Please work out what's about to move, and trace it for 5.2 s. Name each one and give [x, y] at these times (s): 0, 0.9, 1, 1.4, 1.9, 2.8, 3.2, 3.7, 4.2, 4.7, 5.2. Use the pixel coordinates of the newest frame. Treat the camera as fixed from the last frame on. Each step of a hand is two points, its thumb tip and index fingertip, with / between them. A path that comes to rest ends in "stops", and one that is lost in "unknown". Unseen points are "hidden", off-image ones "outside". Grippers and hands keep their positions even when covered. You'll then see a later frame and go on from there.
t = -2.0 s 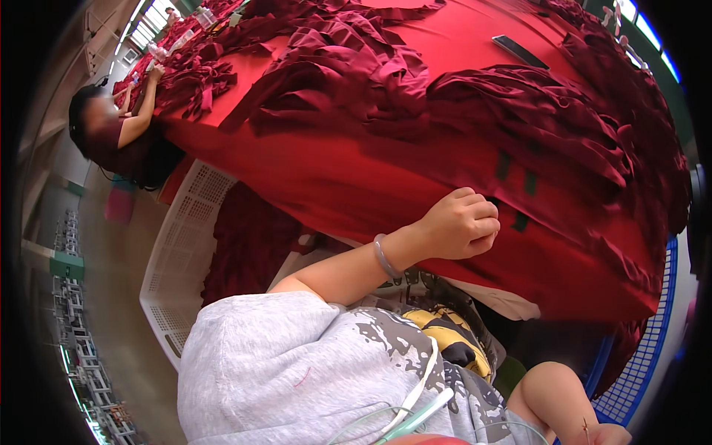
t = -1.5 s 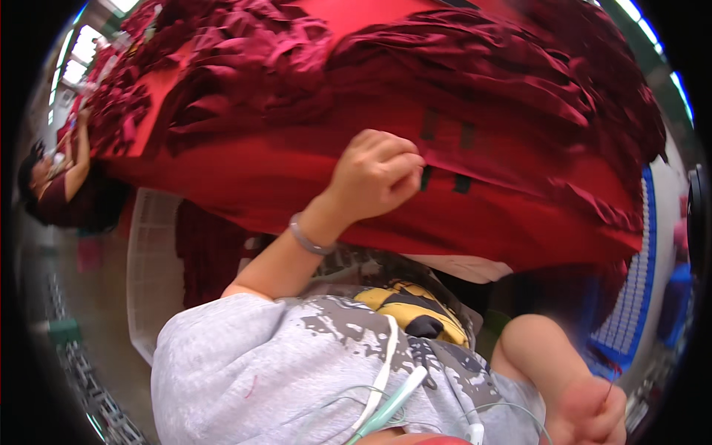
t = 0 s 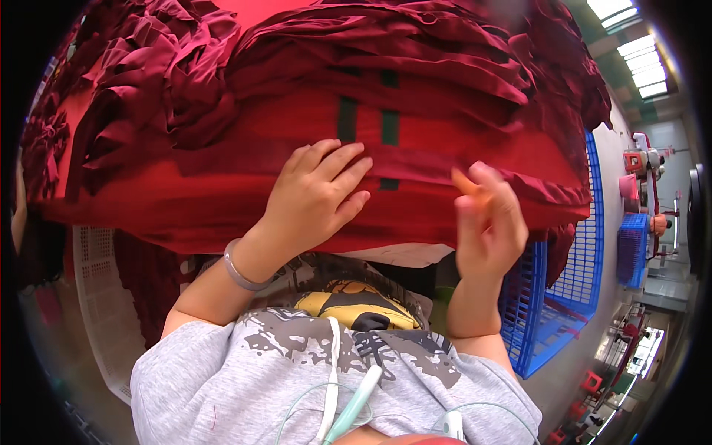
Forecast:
orange-handled seam ripper: [468, 188] [398, 193] [398, 189] [396, 187] [398, 192] [441, 156] [379, 168] [386, 171] [418, 149] [382, 154] [487, 212]
burgundy satin fabric strip: [384, 164] [381, 163] [381, 163] [381, 163] [381, 163] [381, 163] [381, 163] [381, 163] [381, 163] [372, 159] [333, 232]
left hand: [356, 193]/[366, 161] [357, 197]/[379, 165] [356, 197]/[379, 165] [357, 195]/[380, 165] [357, 193]/[380, 166] [357, 199]/[378, 165] [358, 199]/[369, 163] [354, 199]/[377, 165] [353, 199]/[375, 169] [357, 202]/[365, 164] [274, 206]/[275, 203]
right hand: [462, 190]/[468, 171] [408, 223]/[410, 198] [408, 218]/[412, 192] [394, 206]/[401, 178] [398, 212]/[403, 189] [430, 170]/[440, 142] [388, 196]/[382, 166] [396, 197]/[394, 166] [412, 169]/[419, 134] [381, 161]/[382, 154] [455, 197]/[473, 226]

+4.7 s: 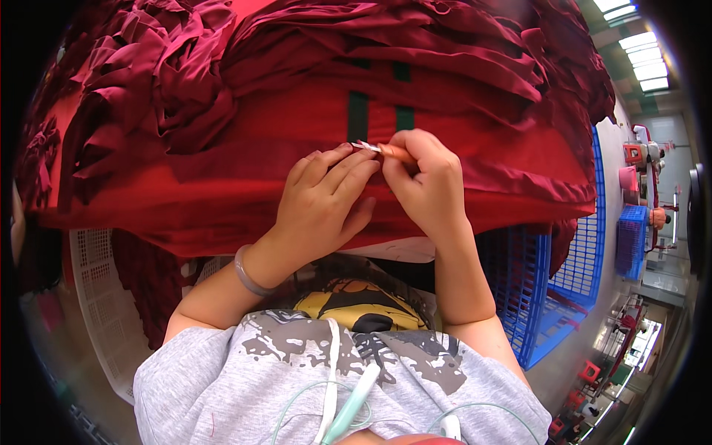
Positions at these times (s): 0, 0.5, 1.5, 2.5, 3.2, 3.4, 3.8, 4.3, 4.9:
orange-handled seam ripper: [390, 151] [499, 212] hidden hidden [610, 210] [604, 201] [606, 204] [607, 208] [604, 200]
burgundy satin fabric strip: [380, 158] [343, 241] hidden hidden hidden hidden hidden hidden hidden
burgundy satin fabric strip: hidden hidden [409, 279] [372, 181] [375, 156] [373, 158] [377, 192] [378, 206] [375, 178]
left hand: [364, 201]/[373, 163] [277, 213]/[278, 210] [357, 296]/[362, 283] [214, 171]/[221, 167] [256, 167]/[262, 150] [273, 175]/[264, 154] [329, 191]/[333, 175] [353, 196]/[334, 212] [318, 165]/[297, 157]
right hand: [389, 159]/[390, 152] [466, 196]/[484, 225] [464, 179]/[417, 156] [592, 216]/[592, 222] [601, 193]/[602, 198] [595, 184]/[597, 192] [595, 188]/[598, 191] [595, 192]/[600, 192] [589, 190]/[598, 189]

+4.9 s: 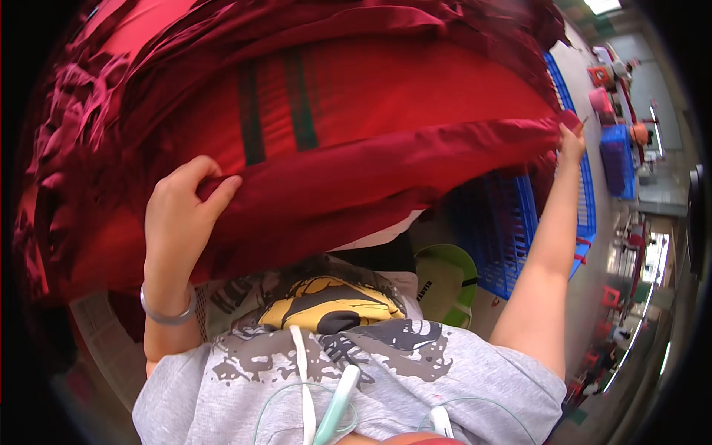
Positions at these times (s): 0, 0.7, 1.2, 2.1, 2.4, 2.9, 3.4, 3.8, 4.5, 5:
orange-handled seam ripper: [578, 128] [555, 130] [520, 94] [363, 150] [323, 198] [332, 191] [351, 163] [330, 173] [327, 94] [417, 132]
burgundy satin fabric strip: [311, 169] [305, 173] [311, 173] [301, 172] [297, 172] [297, 172] [297, 172] [297, 172] [297, 172] [218, 210]
left hand: [232, 180]/[214, 178] [203, 182]/[193, 171] [275, 207]/[277, 171] [292, 208]/[299, 170] [289, 213]/[290, 171] [290, 214]/[300, 174] [290, 215]/[302, 175] [292, 215]/[306, 176] [293, 217]/[309, 177] [133, 238]/[137, 220]
right hand: [559, 121]/[569, 118] [548, 125]/[551, 124] [515, 106]/[514, 88] [350, 174]/[359, 133] [333, 218]/[318, 183] [336, 212]/[327, 174] [351, 178]/[354, 141] [335, 189]/[326, 153] [330, 113]/[327, 102] [393, 132]/[399, 132]

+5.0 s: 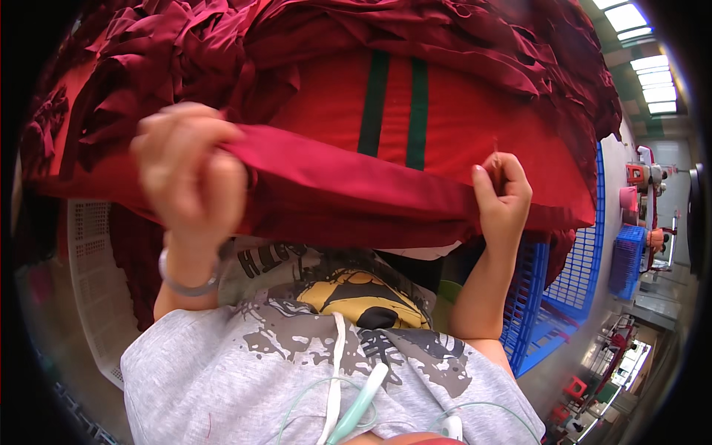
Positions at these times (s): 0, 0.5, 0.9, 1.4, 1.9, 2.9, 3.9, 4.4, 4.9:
orange-handled seam ripper: [496, 172] [492, 216] [480, 223] [460, 209] [559, 197] hidden [418, 179] [434, 160] [429, 166]
burgundy satin fabric strip: [317, 167] [259, 165] hidden hidden hidden hidden hidden hidden hidden
burgundy satin fabric strip: hidden hidden [390, 84] [398, 136] [394, 200] [379, 167] [400, 166] stops
left hand: [220, 152]/[235, 136] outside [350, 88]/[352, 75] [360, 153]/[347, 141] [313, 207]/[303, 202] [324, 130]/[304, 126] [364, 199]/[390, 159] [369, 195]/[396, 164] [365, 194]/[385, 157]
right hand: [477, 165]/[483, 167] [468, 196]/[484, 218] [449, 197]/[466, 226] [437, 187]/[403, 189] [594, 185]/[592, 159] [594, 212]/[599, 214] [413, 201]/[424, 164] [425, 172]/[438, 147] [419, 174]/[431, 149]

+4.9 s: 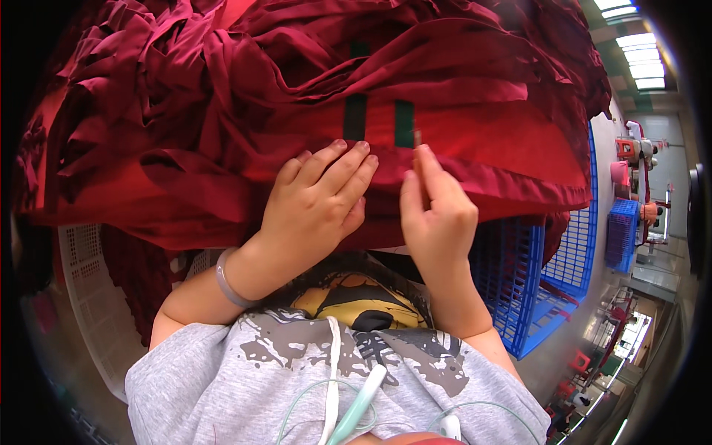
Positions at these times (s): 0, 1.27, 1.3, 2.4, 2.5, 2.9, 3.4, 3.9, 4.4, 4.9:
orange-handled seam ripper: [419, 165] [405, 168] [415, 167] [388, 134] [437, 111] [515, 197] [494, 219] [424, 176] [558, 169] [564, 167]
burgundy satin fabric strip: [389, 167] [389, 167] [389, 167] [389, 167] [389, 167] [262, 193] hidden hidden hidden hidden
burgundy satin fabric strip: hidden hidden hidden hidden hidden hidden [325, 80] [348, 159] [373, 148] [376, 131]
left hand: [354, 198]/[372, 158] [358, 203]/[384, 169] [358, 203]/[384, 169] [350, 200]/[382, 168] [350, 197]/[381, 169] [146, 133]/[137, 122] [303, 99]/[300, 83] [300, 186]/[282, 185] [250, 135]/[234, 145] [133, 121]/[144, 111]
right hand: [410, 174]/[420, 146] [403, 186]/[409, 155] [406, 179]/[415, 149] [404, 139]/[399, 130] [429, 120]/[429, 116] [496, 167]/[507, 197] [469, 192]/[485, 219] [435, 114]/[395, 123] [575, 157]/[566, 148] [550, 163]/[555, 163]

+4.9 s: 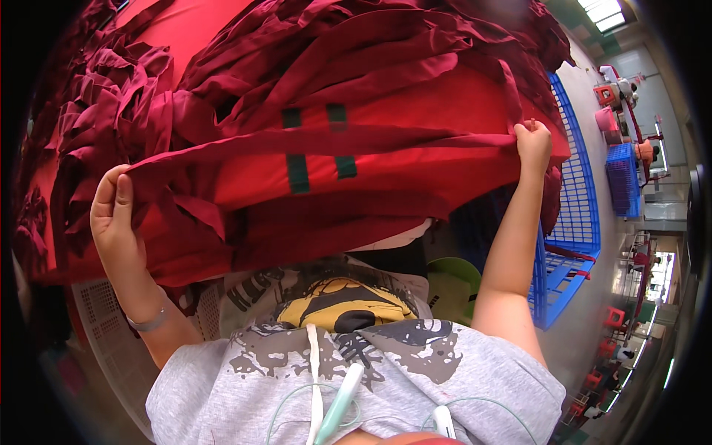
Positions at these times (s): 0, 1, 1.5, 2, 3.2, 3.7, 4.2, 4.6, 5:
orange-handled seam ripper: [533, 125] hidden hidden [344, 168] [325, 156] [332, 157] [353, 163] [346, 169] [349, 170]
burgundy satin fabric strip: [323, 140] [322, 154] [337, 150] [326, 150] stops
left hand: [121, 177]/[128, 168] [255, 159]/[253, 134] [230, 170]/[242, 156] [317, 201]/[318, 153] [315, 189]/[313, 155] [316, 188]/[315, 153] [314, 194]/[329, 156] stops
right hand: [517, 125]/[523, 124] [563, 123]/[569, 129] [530, 114]/[537, 117] [349, 188]/[349, 157] [335, 180]/[329, 151] [335, 171]/[332, 148] [359, 174]/[350, 152] [353, 180]/[345, 159] [357, 180]/[349, 158]

